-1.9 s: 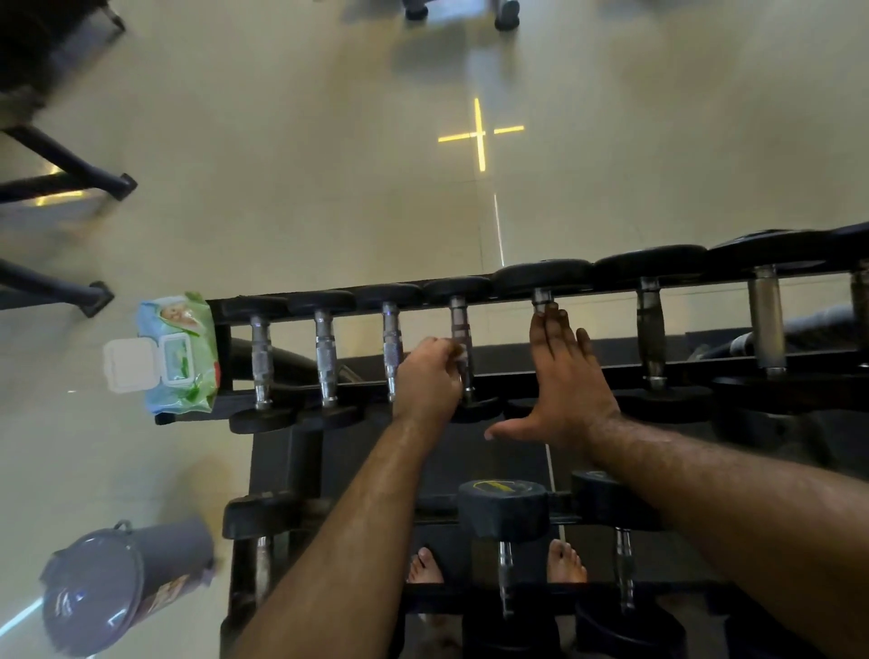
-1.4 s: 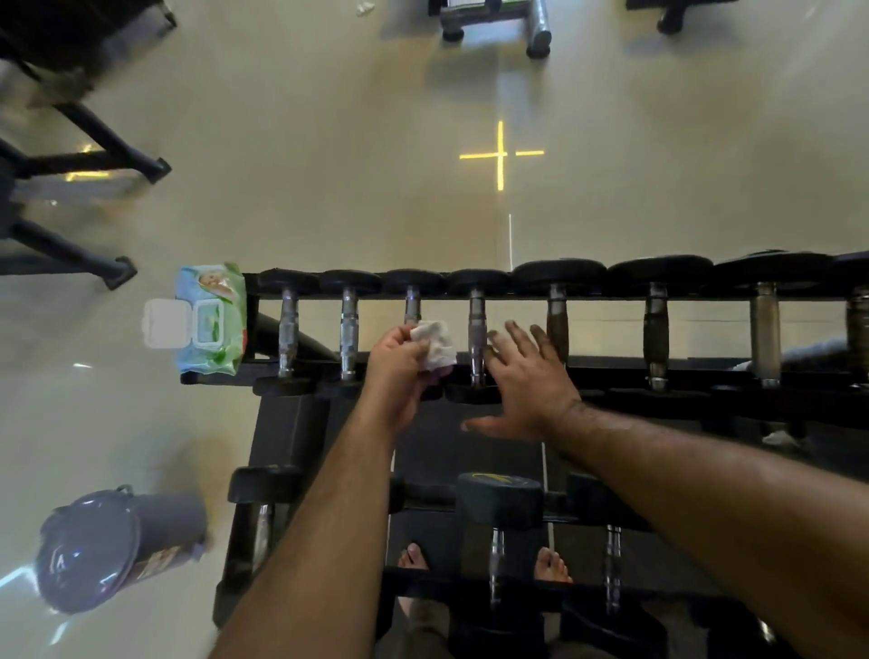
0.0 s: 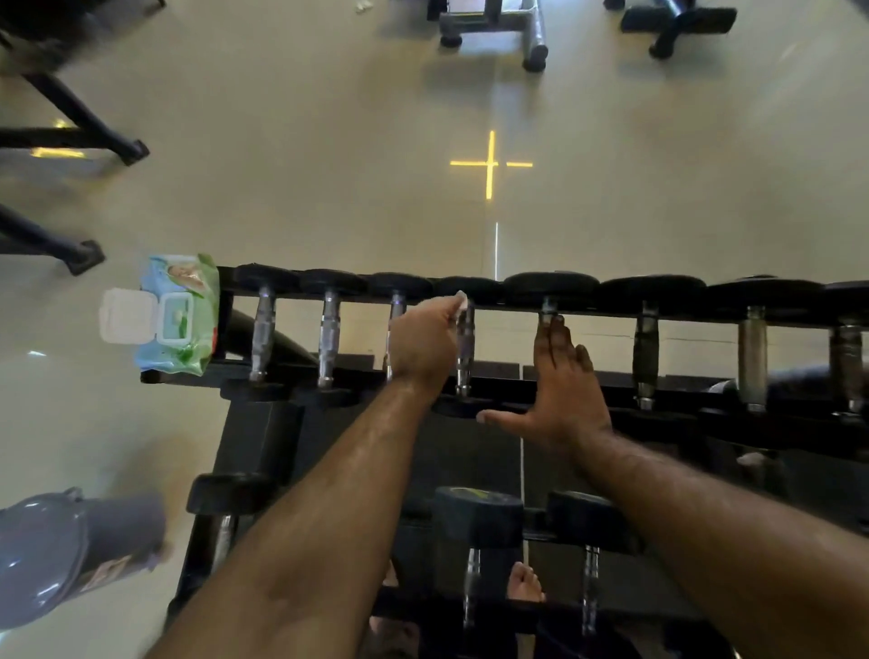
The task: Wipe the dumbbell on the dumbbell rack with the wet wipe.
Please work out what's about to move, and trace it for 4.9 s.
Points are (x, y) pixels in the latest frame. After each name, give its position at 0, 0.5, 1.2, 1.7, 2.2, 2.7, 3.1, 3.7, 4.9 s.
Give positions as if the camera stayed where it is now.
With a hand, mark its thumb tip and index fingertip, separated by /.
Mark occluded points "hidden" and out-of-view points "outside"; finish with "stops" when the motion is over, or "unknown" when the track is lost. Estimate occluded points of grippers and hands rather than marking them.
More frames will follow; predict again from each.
white wet wipe: (460, 300) (445, 348) (487, 377) (481, 356) (489, 368) (469, 374) (454, 378) (501, 354) hidden
left hand: (453, 308)/(459, 297) (437, 347)/(445, 341) (492, 366)/(491, 362) (474, 357)/(484, 347) (484, 367)/(490, 366) (460, 322)/(478, 308) (445, 372)/(460, 372) (501, 334)/(511, 331) (563, 355)/(565, 343)
right hand: (475, 411)/(548, 315) (475, 420)/(546, 320) (476, 420)/(544, 321) (478, 421)/(545, 321) (477, 421)/(546, 320) (476, 419)/(546, 320) (477, 422)/(545, 320) (594, 385)/(663, 316) (583, 409)/(657, 322)

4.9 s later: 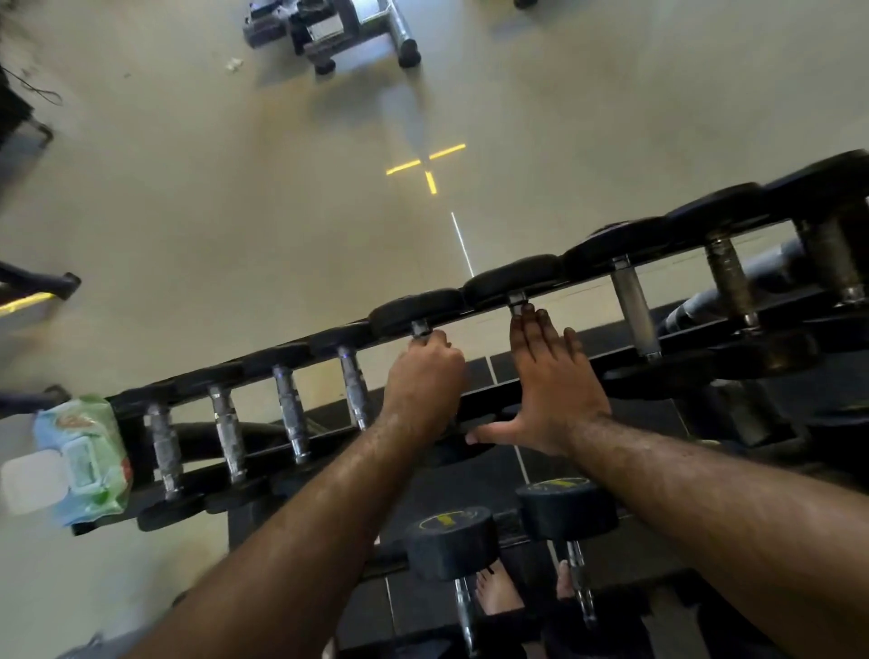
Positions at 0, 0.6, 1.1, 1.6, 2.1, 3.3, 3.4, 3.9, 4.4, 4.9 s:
white wet wipe: hidden (442, 419) (457, 411) (420, 402) (479, 417) (437, 417) (410, 400) (346, 421) (347, 411) (381, 359)
left hand: (446, 374)/(446, 361) (426, 418)/(442, 412) (458, 401)/(462, 401) (423, 396)/(426, 397) (475, 415)/(475, 405) (425, 407)/(437, 404) (400, 392)/(409, 381) (338, 424)/(343, 413) (347, 417)/(342, 403) (377, 363)/(378, 354)
right hand: (463, 431)/(520, 311) (463, 432)/(518, 312) (464, 432)/(515, 313) (463, 432)/(516, 313) (465, 429)/(516, 314) (462, 433)/(514, 316) (462, 431)/(513, 314) (403, 480)/(411, 436) (423, 471)/(422, 435) (471, 440)/(519, 317)

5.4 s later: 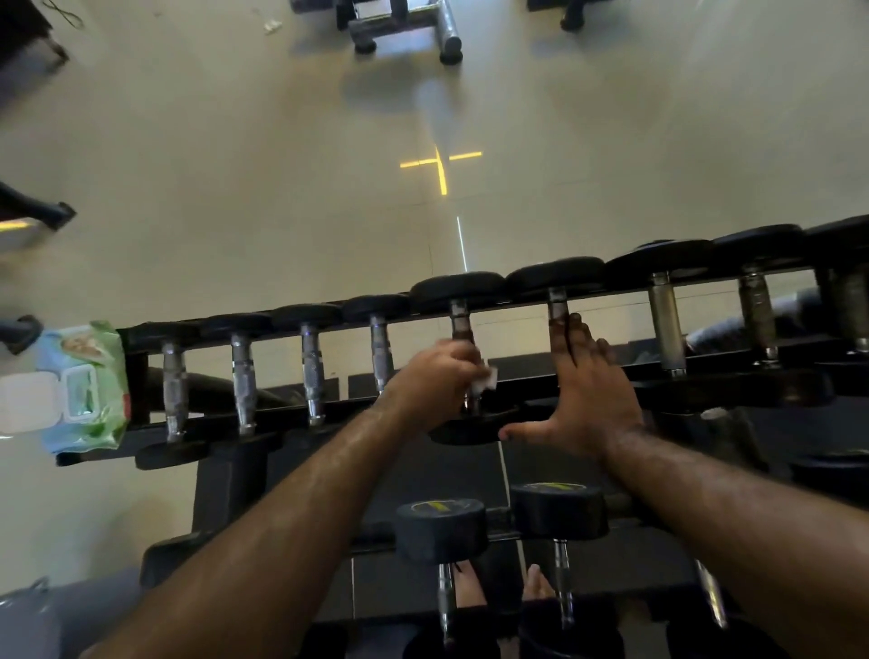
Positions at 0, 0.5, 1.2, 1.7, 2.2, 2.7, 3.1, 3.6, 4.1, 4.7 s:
white wet wipe: (483, 379) (490, 370) (485, 374) (485, 409) (475, 406) (454, 319) (480, 381) (466, 343) (468, 413) (376, 378)
left hand: (472, 380)/(485, 365) (472, 372)/(493, 363) (457, 395)/(489, 377) (473, 407)/(485, 399) (471, 396)/(481, 394) (435, 328)/(451, 311) (463, 378)/(478, 367) (448, 362)/(465, 348) (451, 411)/(467, 408) (369, 360)/(379, 356)
right hand: (496, 428)/(563, 312) (496, 425)/(562, 315) (498, 427)/(561, 318) (500, 425)/(562, 318) (499, 429)/(561, 318) (499, 429)/(562, 316) (501, 428)/(561, 321) (500, 428)/(561, 319) (499, 428)/(559, 319) (431, 449)/(435, 412)

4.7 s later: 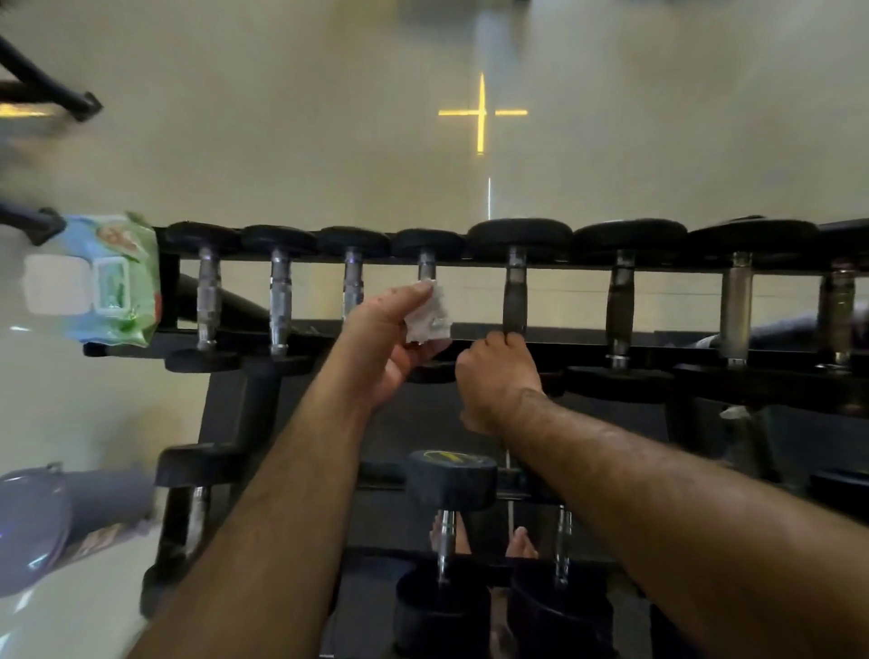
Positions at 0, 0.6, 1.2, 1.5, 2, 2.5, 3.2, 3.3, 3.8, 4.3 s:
white wet wipe: (428, 315) (422, 327) (522, 277) (527, 348) (522, 340) (543, 319) (530, 365) (517, 360) (496, 325) (526, 274)
left hand: (426, 294)/(433, 294) (427, 318)/(425, 312) (513, 288)/(519, 279) (517, 342)/(531, 331) (514, 333)/(526, 329) (540, 320)/(545, 313) (522, 357)/(539, 345) (511, 346)/(529, 341) (490, 332)/(497, 328) (514, 304)/(522, 280)
right hand: (466, 399)/(473, 363) (492, 405)/(486, 364) (551, 397)/(594, 302) (549, 398)/(592, 307) (550, 399)/(593, 313) (550, 397)/(596, 309) (553, 379)/(605, 303) stops

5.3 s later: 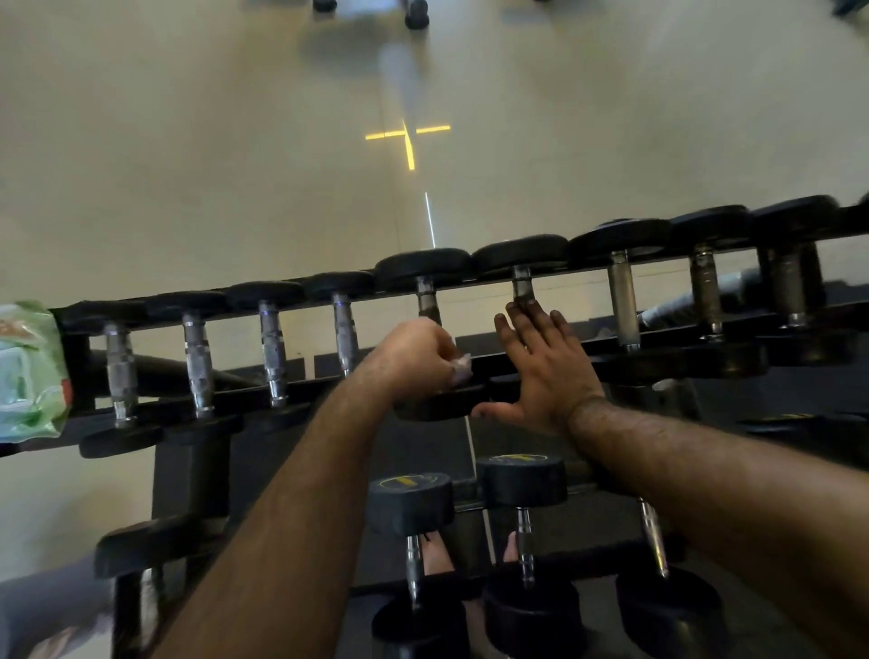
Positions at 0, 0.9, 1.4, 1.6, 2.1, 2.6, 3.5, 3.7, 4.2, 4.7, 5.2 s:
white wet wipe: (460, 368) (530, 376) (540, 334) (562, 327) (714, 330) outside (612, 329) (597, 323) (546, 284) (541, 284) hidden
left hand: (460, 360)/(453, 365) (531, 390)/(528, 363) (553, 320)/(540, 324) (573, 314)/(554, 316) (748, 341)/(719, 318) outside/(857, 285) (604, 328)/(591, 304) (588, 313)/(601, 297) (542, 303)/(545, 291) (523, 313)/(540, 289) (554, 319)/(563, 312)
right hand: (473, 401)/(503, 318) (588, 381)/(612, 294) (579, 370)/(641, 268) (591, 348)/(631, 269) (771, 335)/(689, 321) outside/(868, 318) (653, 322)/(677, 266) (601, 350)/(648, 281) (583, 374)/(651, 262) (576, 381)/(636, 269) (574, 381)/(636, 269)

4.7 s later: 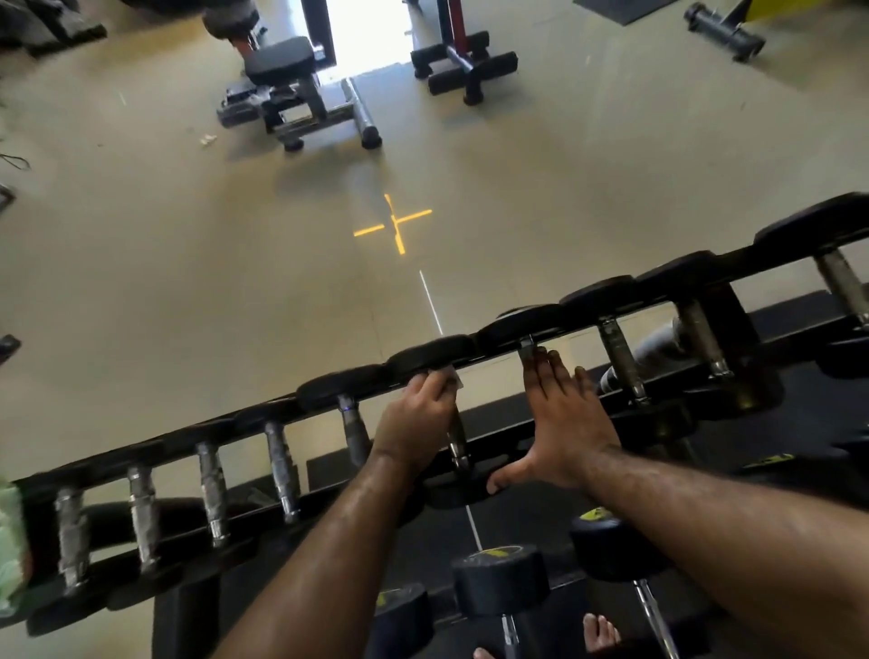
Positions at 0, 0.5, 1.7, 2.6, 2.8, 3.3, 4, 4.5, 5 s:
white wet wipe: (452, 379) hidden (437, 392) (463, 446) (466, 467) (484, 421) (452, 449) (413, 453) (354, 497)
black dumbbell with dark handle: (451, 421) (451, 421) (451, 421) (451, 421) (451, 421) (451, 421) (451, 421) (451, 421) (449, 403)
left hand: (440, 410)/(451, 384) (466, 413)/(477, 403) (427, 402)/(434, 387) (473, 439)/(466, 443) (460, 466)/(466, 466) (482, 424)/(483, 418) (460, 443)/(456, 442) (405, 454)/(413, 433) (347, 498)/(353, 479)
right hand: (485, 480)/(534, 352) (483, 479)/(533, 352) (480, 480)/(532, 349) (481, 480)/(531, 349) (481, 480)/(531, 350) (481, 481)/(530, 349) (481, 481)/(529, 350) (476, 500)/(499, 379) (429, 495)/(428, 476)

